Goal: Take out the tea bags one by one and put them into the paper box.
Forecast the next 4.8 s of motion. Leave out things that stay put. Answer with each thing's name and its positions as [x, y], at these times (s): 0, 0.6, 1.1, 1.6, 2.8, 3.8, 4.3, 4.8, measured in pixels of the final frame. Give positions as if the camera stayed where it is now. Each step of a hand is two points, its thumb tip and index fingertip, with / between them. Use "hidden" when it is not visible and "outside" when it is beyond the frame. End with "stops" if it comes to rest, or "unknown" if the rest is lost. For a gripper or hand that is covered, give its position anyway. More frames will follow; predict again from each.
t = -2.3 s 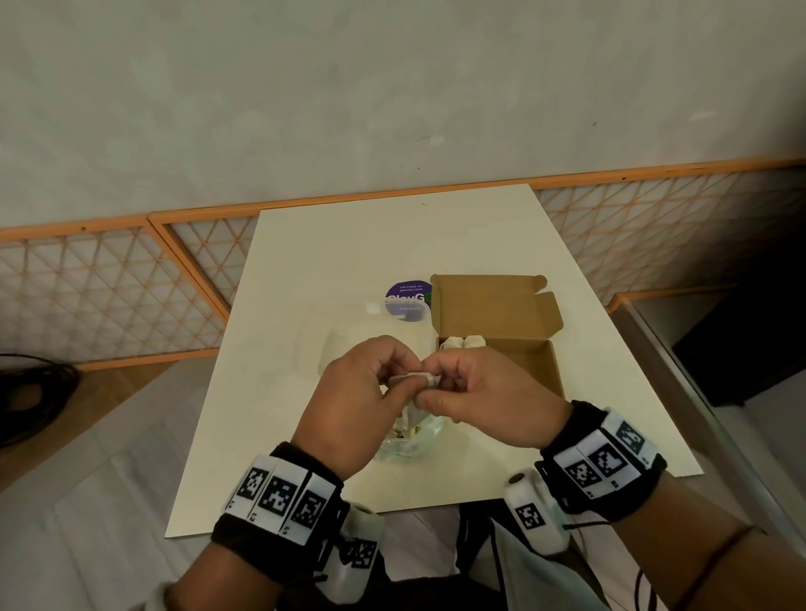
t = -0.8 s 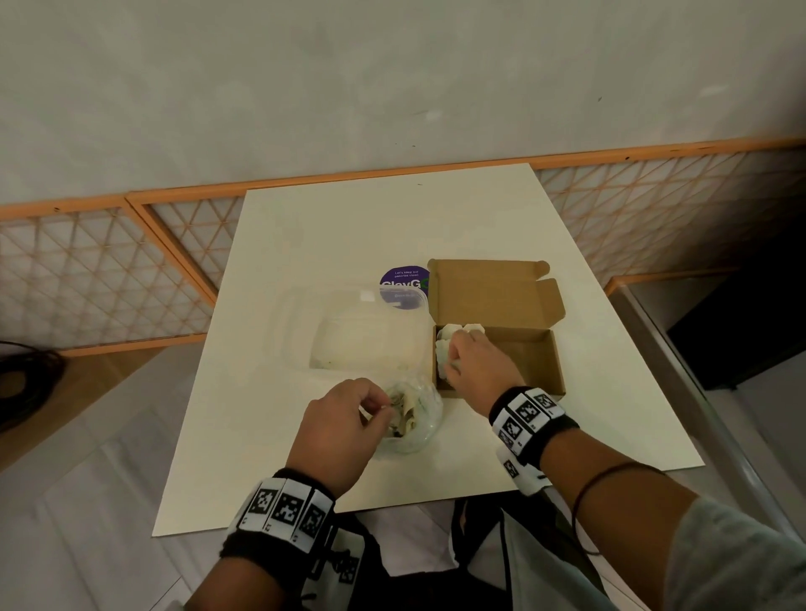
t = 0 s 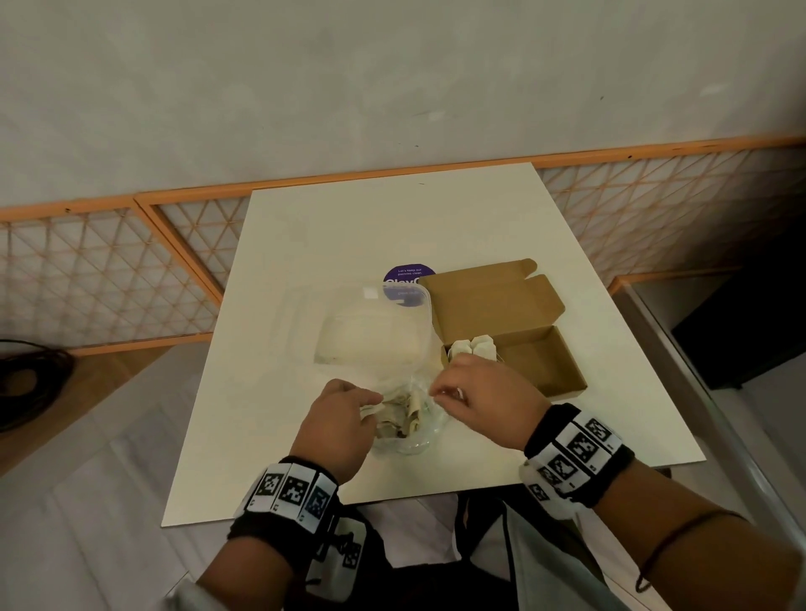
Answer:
white tea bag: hidden [390, 403] [397, 383] [394, 379] [408, 347] [361, 362] [417, 379] [451, 341]
left hand: [371, 412]/[380, 392] [371, 406]/[379, 373] [412, 383]/[410, 370] [383, 378]/[374, 382] [395, 335]/[399, 336] [350, 347]/[354, 348] [412, 359]/[404, 324] [443, 335]/[445, 336]
right hand: [434, 396]/[431, 396] [402, 391]/[404, 398] [408, 374]/[409, 381] [411, 371]/[405, 364] [410, 357]/[404, 368] [416, 345]/[408, 346] [422, 344]/[409, 316] [444, 342]/[441, 343]

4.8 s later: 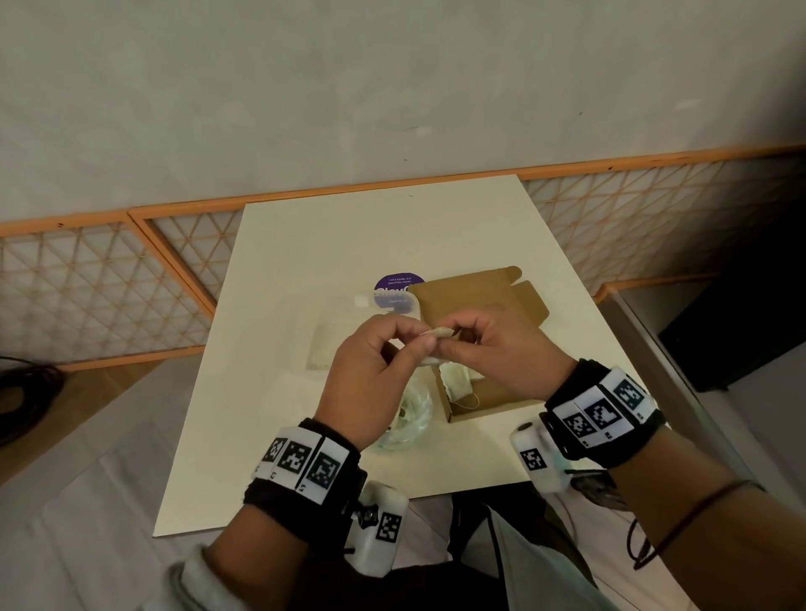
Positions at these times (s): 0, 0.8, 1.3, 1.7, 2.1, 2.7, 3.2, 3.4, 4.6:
white tea bag: [436, 343] [458, 395] hidden hidden hidden hidden hidden hidden hidden
white tea bag: hidden hidden hidden hidden [382, 390] [379, 396] [387, 395] [387, 395] [345, 386]
left hand: [428, 336]/[430, 337] [381, 398]/[385, 402] [375, 421]/[377, 400] [374, 426]/[370, 390] [380, 379]/[383, 369] [369, 376]/[368, 385] [386, 372]/[386, 370] [388, 379]/[390, 377] [331, 376]/[330, 380]
right hand: [429, 343]/[427, 345] [453, 393]/[465, 393] [396, 394]/[395, 386] [384, 401]/[383, 400] [385, 372]/[380, 376] [379, 369]/[370, 363] [389, 363]/[391, 378] [393, 354]/[399, 367] [373, 406]/[383, 407]

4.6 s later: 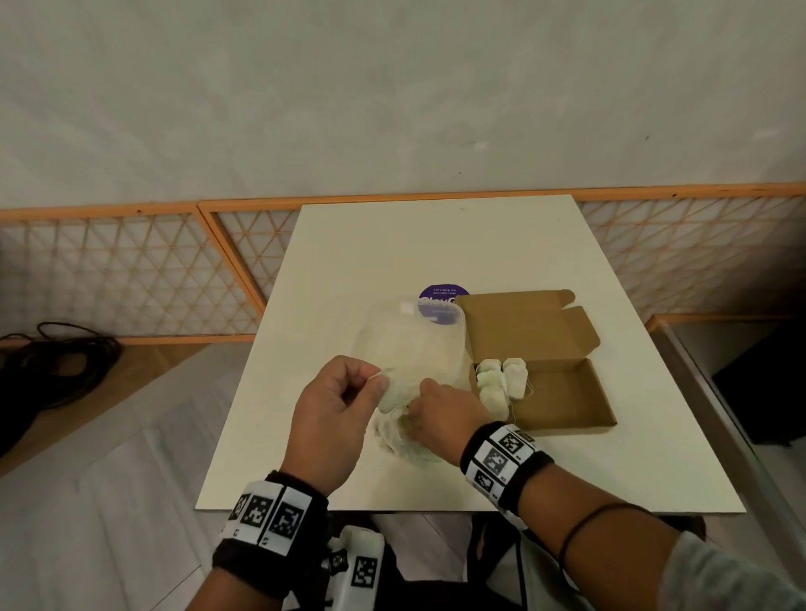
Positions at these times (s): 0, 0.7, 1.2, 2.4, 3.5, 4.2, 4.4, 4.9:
white tea bag: [394, 389] [403, 392] [433, 397] [434, 383] [437, 377] [576, 350] [523, 401] [484, 388]
white tea bag: hidden [438, 406] [445, 366] [455, 368] hidden hidden hidden hidden
left hand: [381, 378]/[380, 382] [391, 379]/[391, 382] [436, 391]/[434, 397] [429, 370]/[429, 376] [428, 367]/[426, 363] [433, 418]/[433, 409] [434, 428]/[433, 417] [411, 432]/[428, 421]
right hand: [412, 413]/[420, 415] [438, 394]/[447, 398] [458, 354]/[464, 356] [470, 367]/[457, 364] [433, 392]/[436, 384] [574, 357]/[605, 374] [523, 407]/[548, 411] [472, 388]/[474, 381]

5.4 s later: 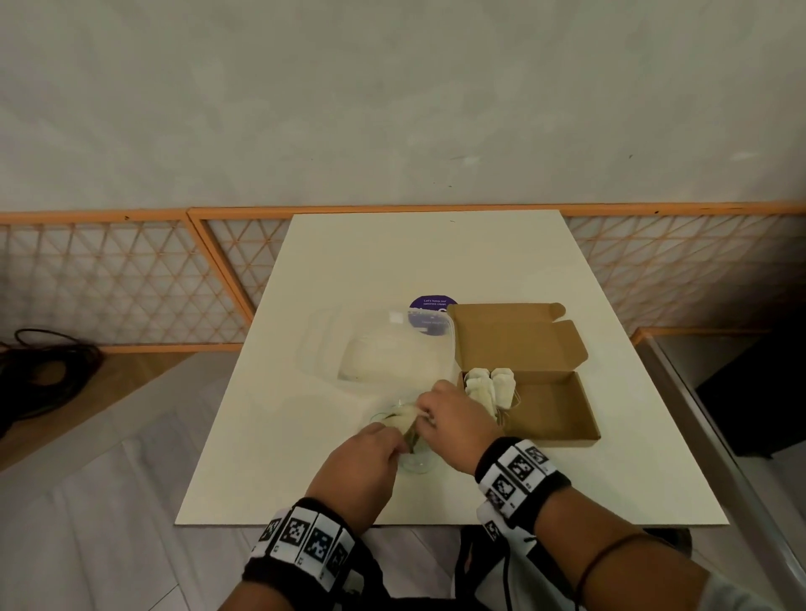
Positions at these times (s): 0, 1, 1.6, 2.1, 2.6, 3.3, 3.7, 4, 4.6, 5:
white tea bag: [403, 421] [435, 386] [423, 411] [393, 368] [362, 379] [393, 407] [412, 391] [407, 385] [416, 390] [452, 392]
left hand: [397, 447]/[406, 449] [423, 382]/[428, 384] [435, 403]/[437, 411] [403, 369]/[396, 369] [378, 375]/[379, 367] [404, 405]/[402, 415] [421, 390]/[423, 398] [419, 381]/[419, 392] [425, 387]/[425, 384] [454, 395]/[447, 392]
right hand: [418, 414]/[423, 421] [442, 382]/[441, 395] [451, 366]/[455, 377] [405, 401]/[405, 409] [391, 438]/[420, 451] [444, 382]/[448, 384] [445, 395]/[452, 393] [435, 412]/[450, 412] [435, 410]/[439, 385] [440, 408]/[439, 405]

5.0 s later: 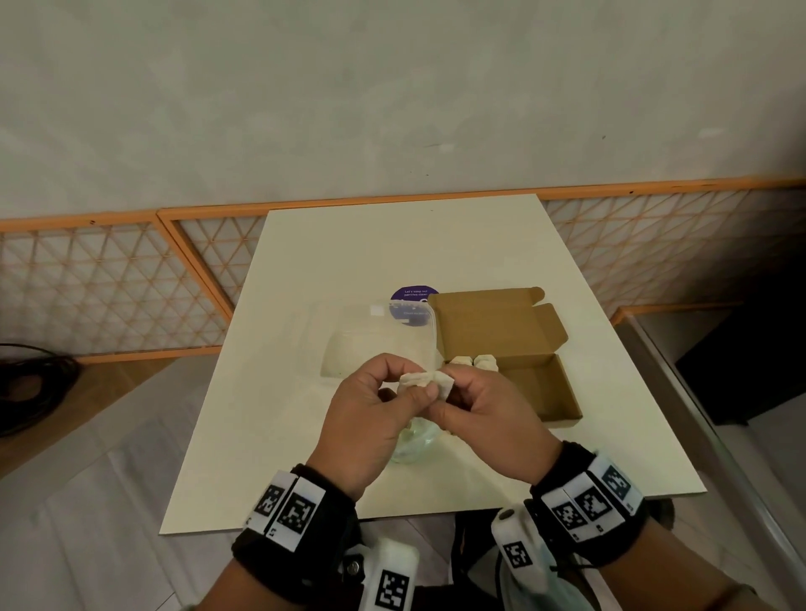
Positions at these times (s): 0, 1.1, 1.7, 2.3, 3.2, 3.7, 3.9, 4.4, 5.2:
white tea bag: [426, 383] [486, 387] [486, 384] stops
white tea bag: hidden hidden hidden hidden [396, 409] [384, 386] [383, 383] [373, 388] [355, 370]
left hand: [432, 385]/[425, 383] [409, 444]/[400, 429] [396, 436]/[395, 441] [395, 455]/[396, 466] [388, 405]/[396, 407] [367, 376]/[381, 382] [367, 373]/[377, 383] [391, 386]/[389, 379] [358, 363]/[360, 369]
right hand: [419, 399]/[418, 396] [489, 391]/[493, 391] [430, 378]/[431, 379] [404, 427]/[400, 431] [413, 373]/[403, 372] [408, 387]/[401, 397] [412, 353]/[391, 351] [394, 377]/[398, 389] [380, 399]/[377, 400]

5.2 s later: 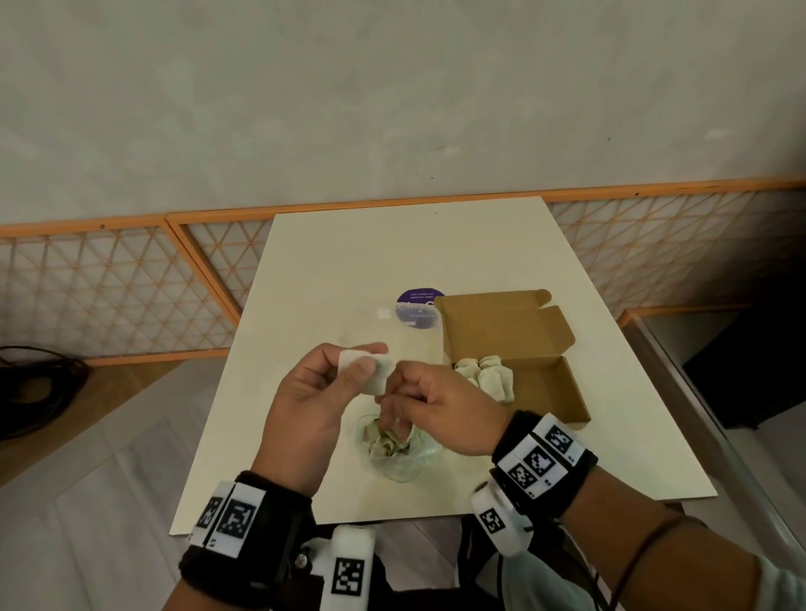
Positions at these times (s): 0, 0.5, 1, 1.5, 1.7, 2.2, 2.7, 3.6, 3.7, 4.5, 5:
white tea bag: [365, 372] [349, 392] [345, 403] [365, 425] [363, 422] [358, 425] [384, 397] [403, 401] [403, 399] [418, 379] [565, 317]
white tea bag: hidden hidden hidden [401, 424] [401, 420] [406, 387] [423, 384] [428, 397] hidden hidden hidden
left hand: [368, 365]/[370, 370] [353, 378]/[355, 373] [348, 387]/[357, 379] [372, 412]/[380, 411] [371, 409]/[379, 407] [369, 410]/[375, 408] [393, 384]/[398, 379] [409, 389]/[412, 382] [409, 382]/[409, 379] [414, 369]/[411, 353] [407, 426]/[404, 426]
right hand: [389, 401]/[385, 402] [389, 441]/[407, 410] [416, 387]/[417, 393] [398, 413]/[416, 407] [402, 417]/[414, 409] [418, 377]/[418, 385] [426, 357]/[426, 364] [424, 361]/[415, 346] [423, 364]/[409, 352] [423, 389]/[426, 391] [571, 328]/[595, 349]

